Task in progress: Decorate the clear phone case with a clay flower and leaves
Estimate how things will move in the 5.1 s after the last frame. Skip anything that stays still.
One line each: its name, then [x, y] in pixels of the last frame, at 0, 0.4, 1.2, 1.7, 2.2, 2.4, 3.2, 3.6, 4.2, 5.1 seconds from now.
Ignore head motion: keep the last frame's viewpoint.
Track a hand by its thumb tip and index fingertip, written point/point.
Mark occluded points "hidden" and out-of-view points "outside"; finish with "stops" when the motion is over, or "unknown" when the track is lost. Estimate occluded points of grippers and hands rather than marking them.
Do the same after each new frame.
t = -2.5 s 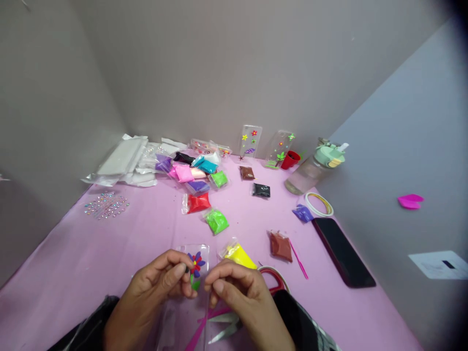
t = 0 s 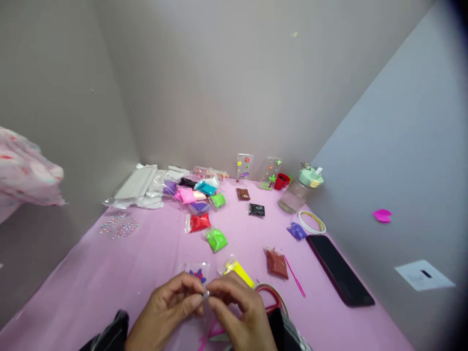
small strip of rhinestones: [206, 293] [206, 301] [213, 310] [216, 302] [217, 298] stops
left hand: [204, 295]/[201, 298] [205, 302]/[199, 311] [206, 304]/[198, 310] [190, 283]/[187, 284] [177, 263]/[168, 287] [182, 262]/[182, 283] [178, 261]/[173, 287] [185, 272]/[183, 262] [184, 267]/[183, 260] [190, 276]/[191, 277]
right hand: [208, 299]/[205, 294] [207, 310]/[202, 307] [215, 309]/[213, 312] [221, 300]/[217, 301] [221, 295]/[218, 300] [219, 296]/[217, 302] [218, 298]/[214, 293] [219, 293]/[217, 295] stops

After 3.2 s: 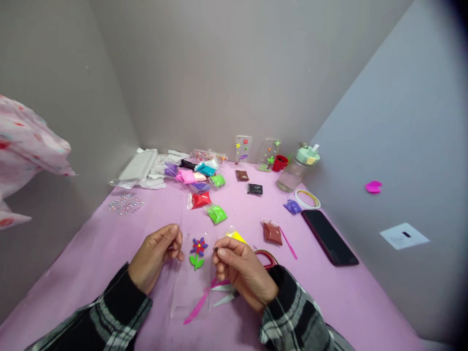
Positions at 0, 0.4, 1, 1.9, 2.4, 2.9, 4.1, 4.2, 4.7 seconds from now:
left hand: [182, 224]/[180, 246] [189, 234]/[187, 229] [188, 232]/[187, 229] [195, 240]/[196, 242] [191, 234]/[189, 235] [194, 237]/[189, 231] [193, 235]/[187, 234] [193, 237]/[187, 236] [190, 232]/[191, 231]

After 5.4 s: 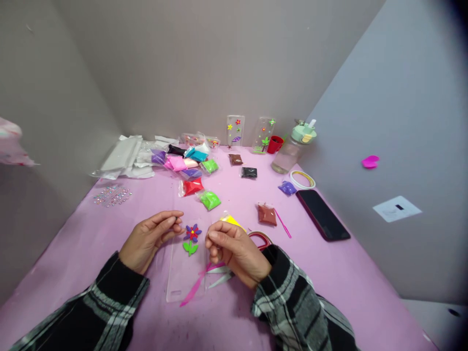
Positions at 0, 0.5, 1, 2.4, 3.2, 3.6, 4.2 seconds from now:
left hand: [179, 220]/[181, 215] [170, 210]/[166, 231] [182, 220]/[176, 227] [185, 224]/[181, 224] [182, 222]/[179, 222] [182, 223]/[180, 221] [179, 221]/[177, 224]

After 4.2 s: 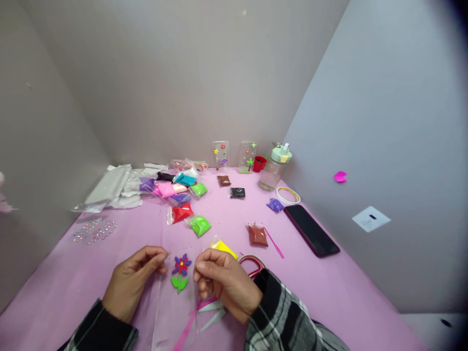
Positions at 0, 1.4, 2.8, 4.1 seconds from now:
left hand: [166, 254]/[165, 257] [177, 257]/[179, 257] [173, 258]/[178, 254] [166, 261]/[179, 261]

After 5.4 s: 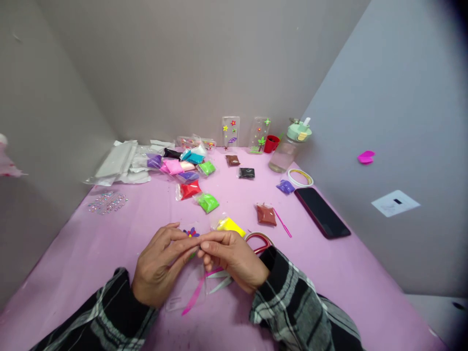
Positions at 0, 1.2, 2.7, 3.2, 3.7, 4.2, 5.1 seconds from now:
small strip of rhinestones: [200, 244] [206, 236] stops
left hand: [193, 246]/[205, 240] [184, 225]/[184, 221] [190, 229]/[198, 226] [190, 228]/[196, 227] [191, 229]/[194, 231] [191, 229]/[194, 231] [183, 230]/[195, 229]
right hand: [200, 243]/[194, 245] [208, 234]/[203, 235] stops

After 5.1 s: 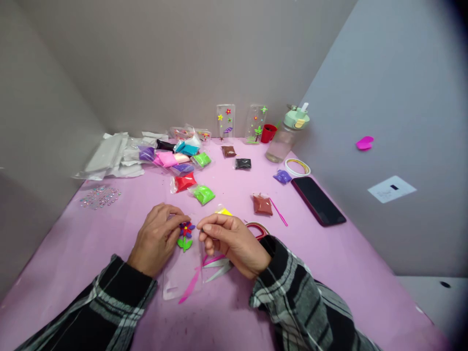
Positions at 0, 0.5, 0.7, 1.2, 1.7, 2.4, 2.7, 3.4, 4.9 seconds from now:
small strip of rhinestones: [200, 227] [205, 223] [208, 220] [194, 235] [194, 235] [194, 237] [199, 227] stops
left hand: [178, 222]/[191, 221] [169, 217]/[180, 211] [171, 223]/[174, 215] [189, 238]/[193, 234] [186, 238]/[193, 235] [186, 239]/[195, 237] [158, 226]/[163, 226] [170, 221]/[161, 224] [175, 233]/[176, 221]
right hand: [202, 226]/[198, 228] [206, 221]/[204, 224] [209, 218]/[209, 224] [194, 232]/[197, 238] [193, 234]/[195, 241] [193, 235]/[197, 242] [200, 225]/[200, 233] stops

